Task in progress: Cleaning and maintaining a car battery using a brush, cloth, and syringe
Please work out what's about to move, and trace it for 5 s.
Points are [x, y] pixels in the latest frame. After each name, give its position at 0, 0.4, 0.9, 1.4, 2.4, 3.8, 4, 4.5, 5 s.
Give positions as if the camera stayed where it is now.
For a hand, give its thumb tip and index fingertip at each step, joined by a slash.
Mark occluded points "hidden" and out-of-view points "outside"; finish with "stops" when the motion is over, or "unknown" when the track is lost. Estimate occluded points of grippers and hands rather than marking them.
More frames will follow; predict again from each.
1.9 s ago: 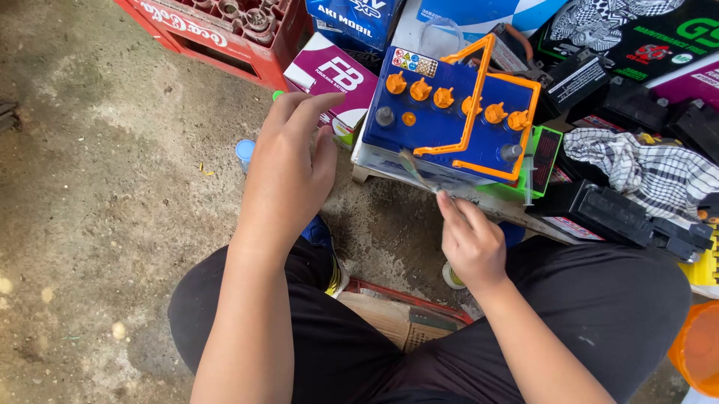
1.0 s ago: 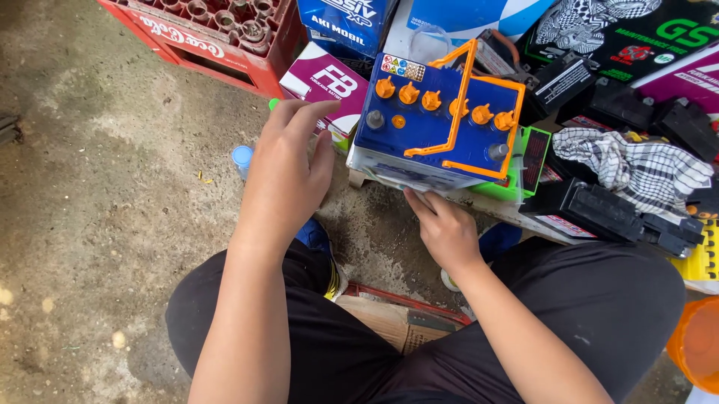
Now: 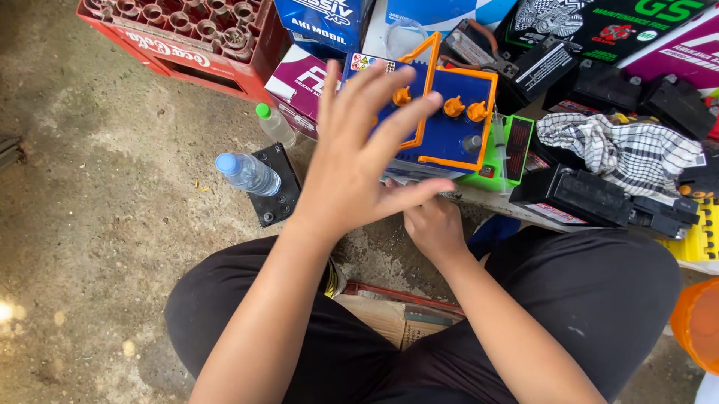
green and white toothbrush: [393, 182] [406, 184] [415, 190] [403, 193] [372, 177] [446, 194] [457, 186] [435, 193] [420, 192]
blue car battery with orange handles: [422, 119] [420, 120] [417, 121] [406, 120] [407, 114] [398, 113] [398, 111] [397, 112] [403, 112]
left hand: [462, 188]/[436, 96] [436, 147]/[418, 84] [401, 121]/[416, 98] [339, 117]/[319, 73] [333, 103]/[323, 80] [330, 104]/[310, 79] [332, 102]/[306, 77] [331, 103]/[306, 78] [325, 115]/[310, 76]
right hand: [410, 202]/[396, 184] [431, 205]/[415, 185] [440, 210]/[425, 190] [430, 210]/[414, 195] [398, 192]/[377, 180] [478, 206]/[457, 200] [484, 196]/[466, 190] [463, 206]/[446, 200] [443, 206]/[427, 197]

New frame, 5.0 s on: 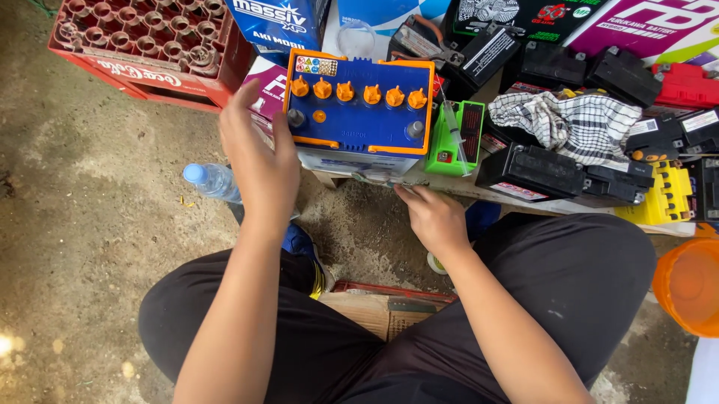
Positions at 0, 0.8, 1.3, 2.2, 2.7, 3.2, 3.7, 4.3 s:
green and white toothbrush: [390, 184] [402, 185] [392, 185] [409, 186] [451, 190] [406, 166] [407, 181] [408, 194]
left hand: [278, 116]/[254, 80] [305, 170]/[301, 139] [257, 91]/[250, 75] [307, 90]/[289, 70] [320, 103]/[287, 69] [322, 90]/[295, 62] stops
right hand: [413, 195]/[397, 188] [424, 198]/[408, 190] [415, 202]/[402, 186] [432, 203]/[420, 187] [447, 218]/[455, 195] [400, 200]/[406, 170] [397, 220]/[406, 189] [397, 239]/[404, 205]

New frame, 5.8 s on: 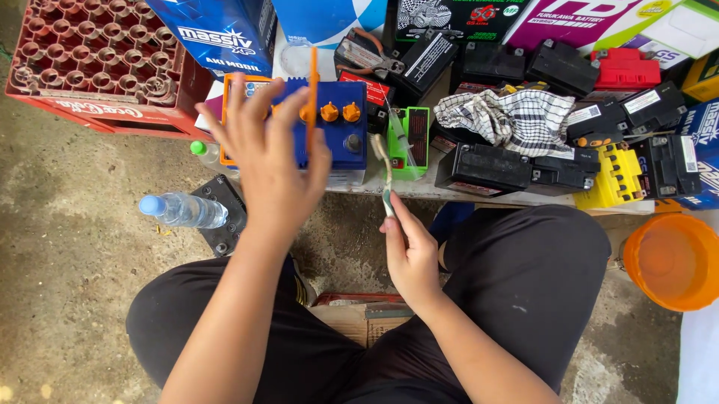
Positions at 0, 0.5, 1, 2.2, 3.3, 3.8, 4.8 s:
green and white toothbrush: [388, 189] [372, 189] [367, 202] [379, 186] [352, 187] [352, 190] [351, 195]
left hand: [315, 126]/[307, 93] [277, 124]/[227, 85] [240, 108]/[210, 86] [248, 110]/[216, 88] [242, 111]/[215, 91] stops
right hand: [386, 225]/[391, 196] [370, 226]/[374, 193] [365, 240]/[368, 208] [399, 215]/[389, 186] [376, 216]/[361, 188] stops

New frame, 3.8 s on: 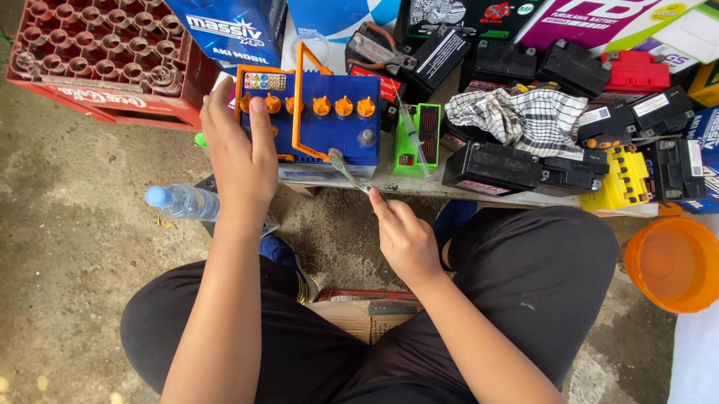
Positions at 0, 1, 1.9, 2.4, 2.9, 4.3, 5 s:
green and white toothbrush: [362, 186] [361, 191] [378, 188] [389, 181] [382, 190] [382, 163] [385, 160]
right hand: [382, 213]/[371, 188] [384, 214]/[372, 190] [402, 213]/[391, 189] [390, 213]/[392, 183] [382, 223]/[383, 195] [384, 198]/[383, 170] [387, 196]/[385, 167]

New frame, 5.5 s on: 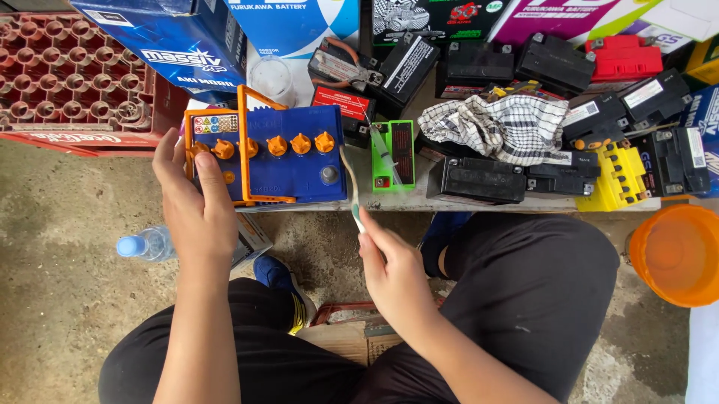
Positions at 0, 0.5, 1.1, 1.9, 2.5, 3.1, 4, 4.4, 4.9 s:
green and white toothbrush: [355, 203] [347, 149] [352, 185] [387, 210] [396, 236] [389, 223] [371, 148] [371, 151] [302, 228]
blue car battery with orange handles: [266, 156] [264, 157] [264, 159] [274, 162] [252, 177] [267, 170] [284, 157] [284, 156] [289, 160]
left hand: [203, 153]/[172, 129] [203, 156]/[171, 129] [199, 156]/[170, 132] [186, 157]/[170, 129] [324, 206]/[256, 138] [279, 172]/[265, 131] [196, 194]/[202, 163] [200, 196]/[202, 163] [205, 197]/[206, 168]
right hand: [362, 239]/[359, 206] [355, 187]/[352, 158] [361, 226]/[357, 194] [406, 243]/[393, 210] [402, 274]/[402, 244] [393, 267]/[396, 232] [355, 174]/[374, 152] [353, 176]/[375, 154] [317, 255]/[307, 228]

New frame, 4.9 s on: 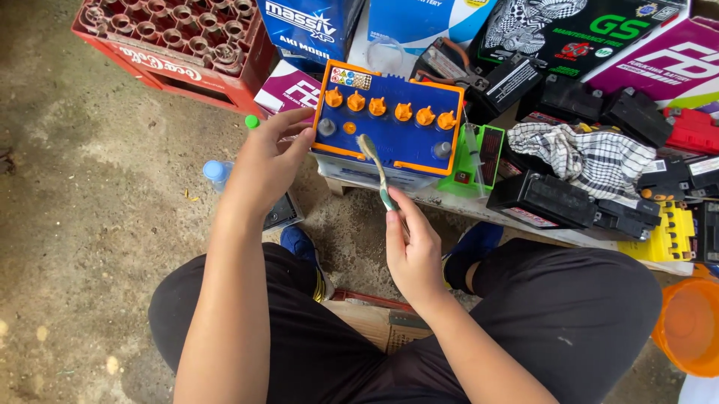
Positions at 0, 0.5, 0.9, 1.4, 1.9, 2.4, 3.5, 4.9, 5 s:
green and white toothbrush: [384, 187] [372, 193] [412, 197] [416, 194] [367, 186] [351, 190] [398, 203] [417, 217] [419, 218]
left hand: [311, 132]/[312, 108] [302, 126]/[307, 106] [309, 132]/[311, 113] [301, 135]/[313, 114] [295, 122]/[299, 99] [300, 123]/[298, 103] [307, 126]/[308, 105] [346, 162]/[290, 154] [345, 163]/[320, 164]
right hand: [391, 216]/[388, 189] [386, 214]/[379, 190] [424, 214]/[417, 195] [426, 205]/[426, 190] [377, 199]/[376, 187] [365, 202]/[365, 190] [409, 212]/[413, 204] [416, 237]/[405, 239] [419, 228]/[407, 229]

